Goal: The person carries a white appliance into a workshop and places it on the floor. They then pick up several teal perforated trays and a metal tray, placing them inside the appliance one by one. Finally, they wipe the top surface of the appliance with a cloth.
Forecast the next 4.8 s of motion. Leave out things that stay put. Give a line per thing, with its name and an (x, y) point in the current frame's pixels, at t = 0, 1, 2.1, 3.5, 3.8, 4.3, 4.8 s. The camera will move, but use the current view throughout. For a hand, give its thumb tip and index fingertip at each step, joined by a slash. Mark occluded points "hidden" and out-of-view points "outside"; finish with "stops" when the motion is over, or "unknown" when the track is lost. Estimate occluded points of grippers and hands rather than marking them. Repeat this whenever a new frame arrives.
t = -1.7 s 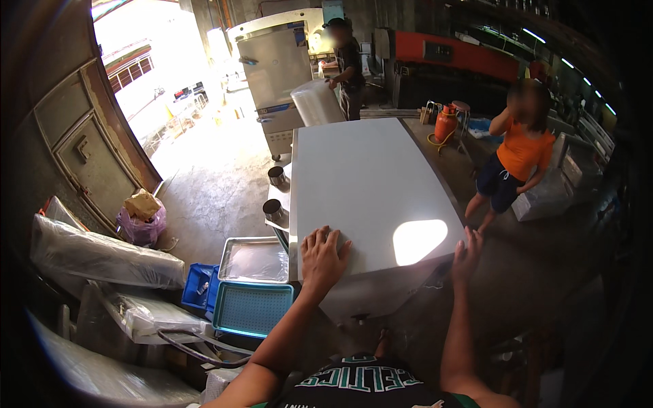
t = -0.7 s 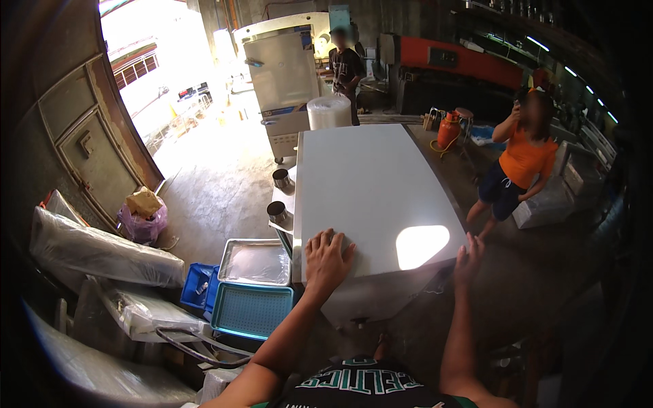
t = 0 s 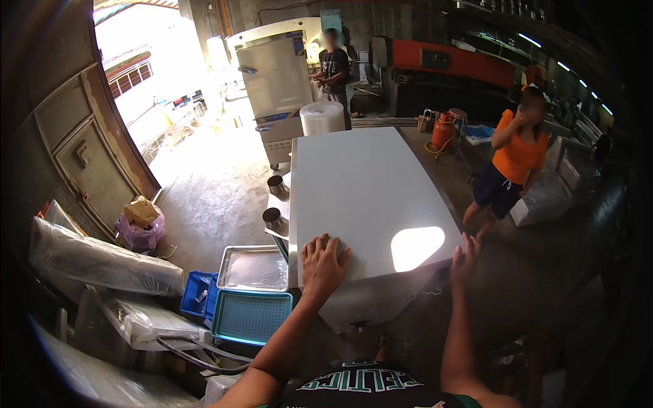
left hand: (346, 251)/(335, 239) (348, 250)/(336, 238) (345, 250)/(334, 241) (351, 250)/(340, 239) (351, 250)/(339, 238) (352, 250)/(338, 234) (265, 163)/(255, 135)

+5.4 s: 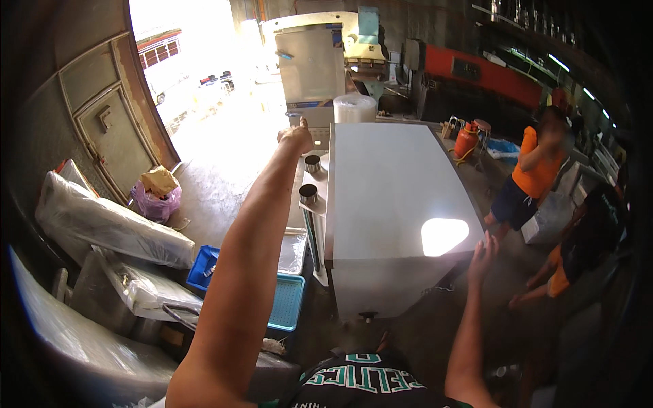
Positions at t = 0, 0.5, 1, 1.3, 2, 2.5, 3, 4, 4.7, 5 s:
left hand: (301, 143)/(301, 117) (305, 146)/(304, 113) (306, 149)/(302, 116) (334, 154)/(331, 143) unknown
right hand: (481, 242)/(488, 232) (480, 242)/(487, 232) (480, 242)/(487, 231) (475, 245)/(487, 234) outside outside outside outside outside (188, 349)/(204, 305)

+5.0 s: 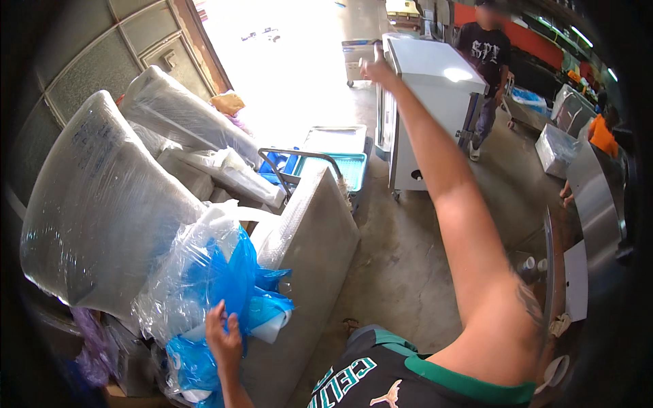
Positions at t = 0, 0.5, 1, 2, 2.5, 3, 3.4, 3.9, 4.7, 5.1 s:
crumpled blue and clear plastic wrap: (219, 296) (219, 296) (214, 336) (232, 332) (210, 325) (222, 345) (234, 327) (243, 321) (240, 307) (244, 307)
white foam packing sheet: (240, 214) (240, 214) (185, 233) (236, 258) (209, 233) (218, 255) (256, 240) (251, 229) (221, 206) (221, 200)
left hand: (234, 314)/(223, 303) (185, 264)/(178, 253) (162, 347)/(161, 340) (147, 390)/(142, 391) (236, 327)/(220, 313) (177, 294)/(165, 263) (232, 285)/(222, 245) (245, 217)/(244, 202) (210, 181)/(199, 173) (226, 179)/(205, 167)
right hand: (360, 64)/(372, 48) (294, 195)/(293, 193) (155, 240)/(151, 245) (270, 208)/(258, 211) (214, 251)/(211, 229) (202, 296)/(206, 299) (263, 273)/(263, 269) (279, 269)/(276, 262) (231, 243)/(248, 253) (234, 258)/(247, 263)

